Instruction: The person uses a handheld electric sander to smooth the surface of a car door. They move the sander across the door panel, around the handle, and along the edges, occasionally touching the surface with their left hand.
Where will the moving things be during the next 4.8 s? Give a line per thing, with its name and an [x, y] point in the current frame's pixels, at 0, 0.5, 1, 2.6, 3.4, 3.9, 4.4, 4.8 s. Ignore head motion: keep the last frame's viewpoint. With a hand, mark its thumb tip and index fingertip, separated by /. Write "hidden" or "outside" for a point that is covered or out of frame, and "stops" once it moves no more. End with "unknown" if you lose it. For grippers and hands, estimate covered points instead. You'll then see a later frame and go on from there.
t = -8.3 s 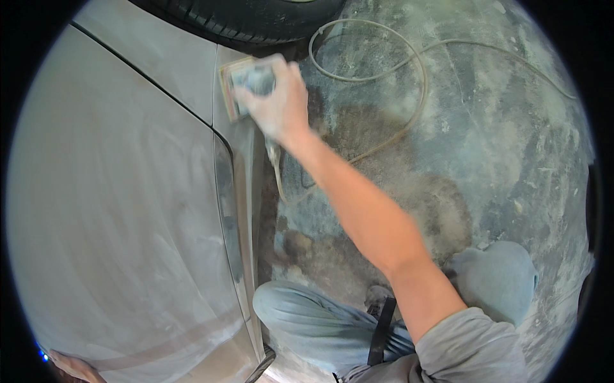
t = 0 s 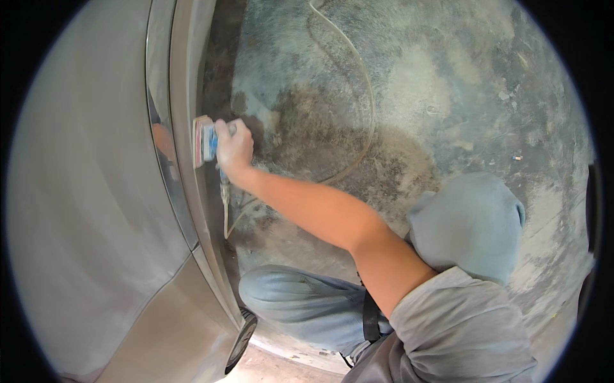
blue handheld sander: [209, 142] outside [219, 111] outside [336, 42] [344, 34] stops
right hand: [219, 123]/[225, 134] outside/[244, 1] [221, 108]/[222, 121] outside [249, 99]/[253, 76] [228, 75]/[239, 65] [211, 17]/[210, 23] [210, 21]/[208, 24]

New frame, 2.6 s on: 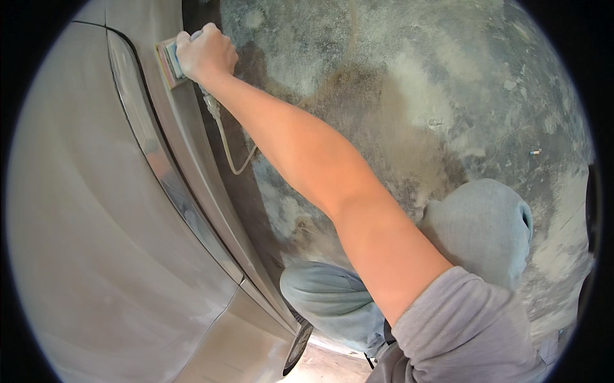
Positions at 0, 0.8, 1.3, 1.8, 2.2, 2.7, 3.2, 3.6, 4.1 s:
blue handheld sander: [177, 60] [288, 139] [293, 125] stops
right hand: [185, 41]/[201, 45] [258, 150]/[254, 129] [232, 133]/[240, 120] [195, 86]/[197, 89] [196, 90]/[196, 92] [196, 88]/[197, 88] [197, 91]/[197, 88] [199, 82]/[198, 82] [202, 96]/[205, 90]

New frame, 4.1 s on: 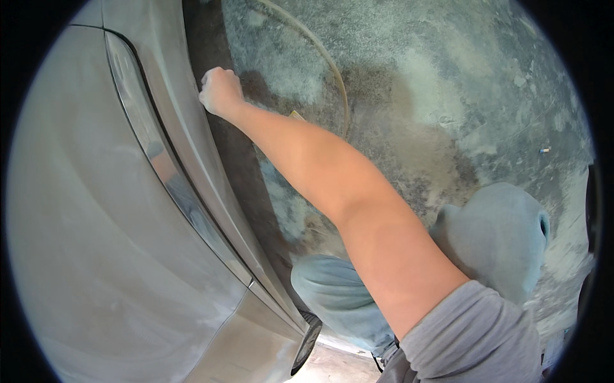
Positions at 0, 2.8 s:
blue handheld sander: [296, 117] [274, 273]
right hand: [206, 96]/[209, 90] [271, 229]/[273, 230]

